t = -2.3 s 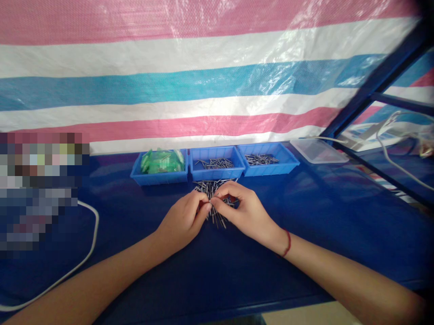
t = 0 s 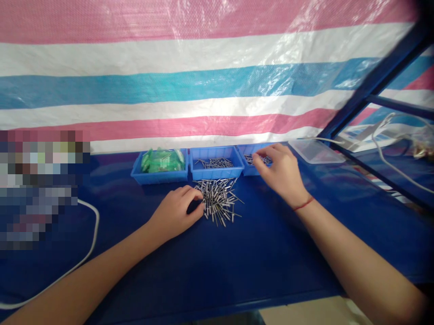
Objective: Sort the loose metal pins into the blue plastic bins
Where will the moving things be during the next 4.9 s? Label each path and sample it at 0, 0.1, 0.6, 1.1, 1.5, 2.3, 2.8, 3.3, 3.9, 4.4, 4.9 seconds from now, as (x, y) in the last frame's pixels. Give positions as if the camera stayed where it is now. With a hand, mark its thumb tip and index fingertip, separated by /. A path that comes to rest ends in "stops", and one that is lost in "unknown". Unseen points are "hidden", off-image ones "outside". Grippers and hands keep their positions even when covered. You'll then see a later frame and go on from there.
metal pin: hidden hidden hidden (209, 201) (209, 203) (210, 201) (213, 195) (262, 147) hidden hidden hidden
left hand: (201, 205)/(200, 203) (203, 209)/(199, 206) (204, 217)/(193, 213) (202, 205)/(202, 208) (206, 202)/(205, 203) (204, 202)/(206, 201) (204, 201)/(205, 201) (197, 202)/(200, 201) (199, 202)/(198, 207) (204, 204)/(208, 207) (205, 203)/(205, 197)
right hand: (255, 157)/(254, 159) (242, 168)/(240, 171) (223, 196)/(224, 201) (217, 204)/(212, 202) (214, 208)/(213, 213) (214, 205)/(213, 209) (216, 199)/(216, 200) (263, 151)/(260, 152) (249, 161)/(247, 166) (214, 204)/(215, 212) (211, 207)/(211, 212)

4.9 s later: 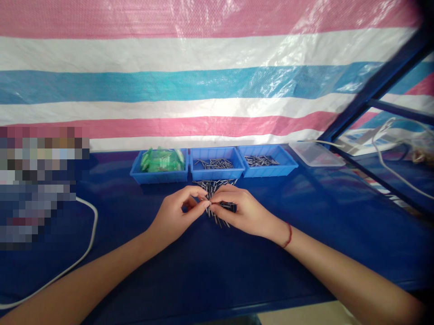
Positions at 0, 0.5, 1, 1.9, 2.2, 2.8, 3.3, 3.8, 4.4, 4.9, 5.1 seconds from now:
metal pin: hidden hidden hidden hidden hidden (209, 192) (209, 198) (212, 202) (210, 199) (208, 198) (232, 168)
left hand: (206, 204)/(205, 198) (206, 203)/(205, 197) (204, 202)/(205, 198) (212, 220)/(202, 210) (204, 212)/(201, 211) (200, 198)/(200, 202) (204, 201)/(204, 203) (209, 208)/(210, 208) (208, 205)/(208, 207) (203, 203)/(204, 202) (205, 206)/(206, 200)
right hand: (212, 209)/(212, 214) (213, 206)/(214, 210) (216, 202)/(214, 203) (259, 156)/(260, 152) (238, 174)/(235, 172) (217, 197)/(217, 198) (214, 200)/(216, 199) (214, 200)/(215, 203) (213, 201)/(212, 200) (213, 200)/(212, 204) (239, 171)/(237, 176)

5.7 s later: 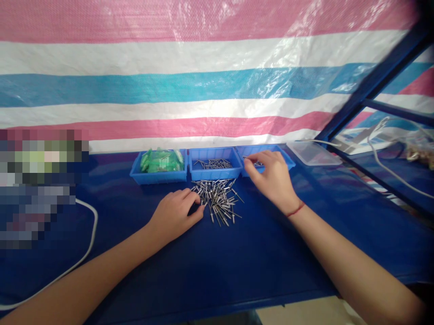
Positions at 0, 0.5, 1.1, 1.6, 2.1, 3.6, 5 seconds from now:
metal pin: hidden hidden hidden hidden (216, 191) (209, 197) hidden
left hand: (201, 207)/(196, 207) (198, 202)/(194, 206) (198, 201)/(194, 205) (198, 200)/(197, 204) (198, 201)/(196, 205) (206, 204)/(206, 206) (203, 203)/(200, 189)
right hand: (247, 162)/(246, 165) (223, 186)/(222, 192) (220, 190)/(220, 196) (219, 192)/(218, 198) (218, 193)/(218, 200) (214, 199)/(212, 202) (237, 208)/(238, 200)

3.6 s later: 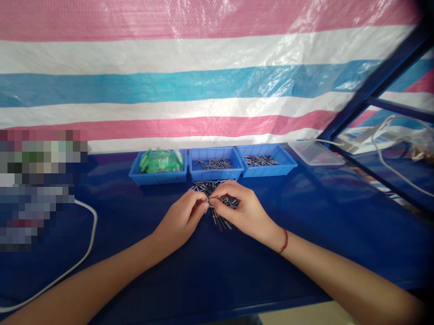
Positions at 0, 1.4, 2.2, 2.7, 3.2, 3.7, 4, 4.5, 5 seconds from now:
metal pin: hidden hidden hidden (223, 188) (207, 192) (207, 197) (208, 197) (211, 195) (224, 182)
left hand: (206, 205)/(206, 208) (203, 205)/(200, 189) (202, 204)/(207, 193) (206, 206)/(209, 195) (201, 196)/(204, 194) (201, 198)/(204, 196) (201, 198)/(204, 196) stops
right hand: (214, 200)/(213, 204) (238, 210)/(238, 202) (227, 196)/(226, 199) (228, 190)/(226, 197) (214, 198)/(208, 203) (211, 202)/(207, 207) (212, 202)/(208, 206) (215, 199)/(210, 198) (226, 187)/(224, 187)

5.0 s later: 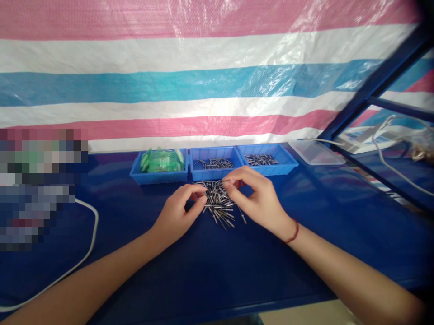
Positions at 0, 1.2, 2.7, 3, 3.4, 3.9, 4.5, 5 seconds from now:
metal pin: hidden (220, 189) (209, 200) (210, 199) (212, 197) (267, 146) hidden hidden
left hand: (204, 200)/(206, 194) (196, 198)/(194, 201) (205, 202)/(205, 197) (204, 202)/(205, 196) (206, 204)/(206, 197) (207, 212)/(201, 206) (202, 204)/(198, 208) (199, 196)/(202, 193)
right hand: (228, 186)/(225, 187) (224, 194)/(219, 194) (214, 205)/(211, 209) (215, 203)/(211, 203) (215, 203)/(212, 202) (266, 151)/(264, 147) (219, 198)/(217, 197) (212, 201)/(214, 202)

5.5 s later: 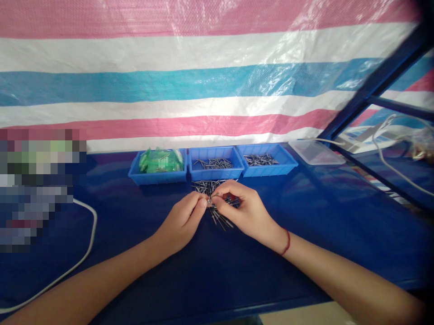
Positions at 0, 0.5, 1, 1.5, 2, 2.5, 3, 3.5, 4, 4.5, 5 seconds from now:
left hand: (205, 203)/(210, 207) (206, 204)/(207, 206) (202, 200)/(202, 199) (203, 208)/(203, 204) (199, 204)/(198, 206) (200, 201)/(202, 202) (207, 207)/(207, 210) (206, 205)/(207, 206) (204, 202)/(205, 202) (210, 216)/(213, 209) (206, 206)/(206, 208)
right hand: (215, 199)/(215, 204) (217, 201)/(214, 202) (215, 200)/(210, 203) (261, 155)/(264, 145) (221, 196)/(217, 193) (212, 201)/(213, 203) (212, 201)/(213, 204) (214, 201)/(211, 203) (215, 199)/(211, 201) (261, 154)/(262, 152) (231, 185)/(225, 186)

